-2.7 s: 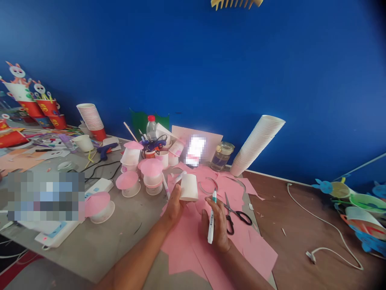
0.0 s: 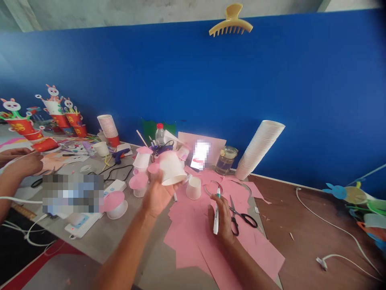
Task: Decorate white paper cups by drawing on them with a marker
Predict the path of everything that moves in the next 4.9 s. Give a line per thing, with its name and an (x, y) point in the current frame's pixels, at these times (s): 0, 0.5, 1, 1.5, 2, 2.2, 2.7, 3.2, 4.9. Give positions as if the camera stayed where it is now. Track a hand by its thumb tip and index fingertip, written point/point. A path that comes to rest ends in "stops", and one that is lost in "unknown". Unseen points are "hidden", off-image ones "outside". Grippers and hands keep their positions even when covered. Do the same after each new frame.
white marker with green band: (217, 212) (221, 213) (213, 222) (212, 225) (211, 228) (210, 228) (215, 225) (223, 214) (225, 212)
white paper cup with pink paper top: (172, 168) (192, 184) (195, 189) (198, 189) (198, 189) (198, 189) (201, 193) (209, 199) (213, 195)
left hand: (162, 168)/(173, 163) (184, 181)/(195, 179) (190, 186)/(201, 186) (194, 193)/(205, 196) (193, 192)/(207, 204) (194, 192)/(207, 200) (194, 194)/(207, 197) (196, 191)/(216, 200) outside
right hand: (211, 206)/(211, 195) (215, 207)/(215, 196) (208, 214)/(205, 207) (207, 218)/(204, 210) (206, 221)/(204, 213) (206, 221)/(203, 213) (207, 217)/(208, 209) (217, 207)/(218, 199) (219, 205)/(221, 195)

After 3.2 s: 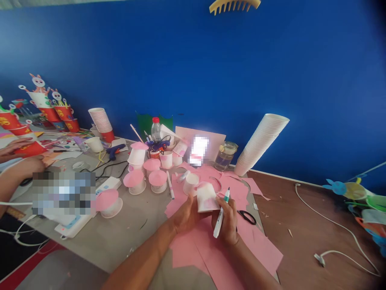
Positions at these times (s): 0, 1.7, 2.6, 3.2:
left hand: (193, 189)/(215, 199) outside (198, 190)/(189, 174) (206, 199)/(213, 196)

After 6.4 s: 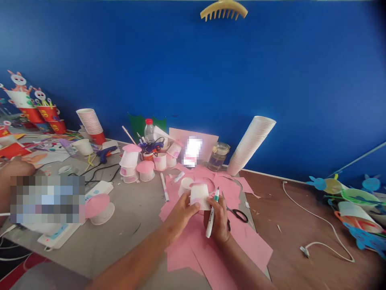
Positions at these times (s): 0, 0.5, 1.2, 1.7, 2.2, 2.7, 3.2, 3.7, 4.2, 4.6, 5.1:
white marker with green band: (212, 213) (212, 219) (228, 212) (241, 224) (225, 236) (228, 224) (228, 224) (227, 223) (225, 222) (231, 224) (225, 224)
left hand: (200, 203)/(201, 191) (195, 202)/(201, 195) (194, 206)/(203, 196) (194, 204)/(201, 197) (195, 206)/(201, 197) (197, 206)/(200, 195) (198, 203)/(199, 201) stops
right hand: (207, 206)/(206, 199) (207, 211)/(206, 204) (223, 205)/(221, 195) (238, 215)/(226, 202) (212, 221)/(209, 217) (214, 220)/(210, 217) (213, 219)/(210, 218) (212, 218)/(210, 217) (211, 218)/(208, 215) (214, 217)/(210, 215) (210, 219)/(207, 215)

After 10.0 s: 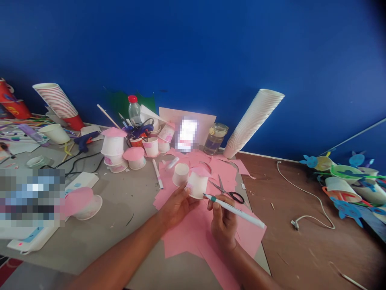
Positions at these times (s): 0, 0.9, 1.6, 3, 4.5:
white marker with green band: (234, 210) (230, 211) (228, 216) hidden (224, 212)
left hand: (191, 186)/(197, 185) (190, 185)/(197, 189) (188, 187)/(198, 191) (186, 186)/(196, 194) (190, 188)/(196, 190)
right hand: (217, 203)/(214, 203) (213, 204)/(210, 200) (211, 206)/(207, 199) unknown

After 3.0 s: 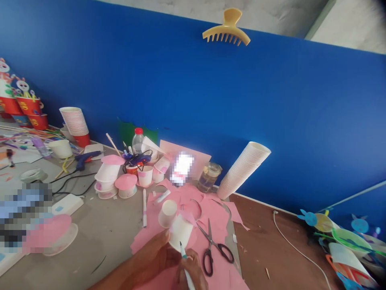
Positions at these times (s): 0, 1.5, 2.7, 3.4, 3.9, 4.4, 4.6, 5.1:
white marker with green band: hidden (206, 276) (205, 281) (212, 279) (212, 280) (214, 278) (214, 282) (209, 285)
left hand: (171, 230)/(180, 242) (175, 234)/(181, 237) (175, 234)/(181, 236) (174, 233)/(183, 237) stops

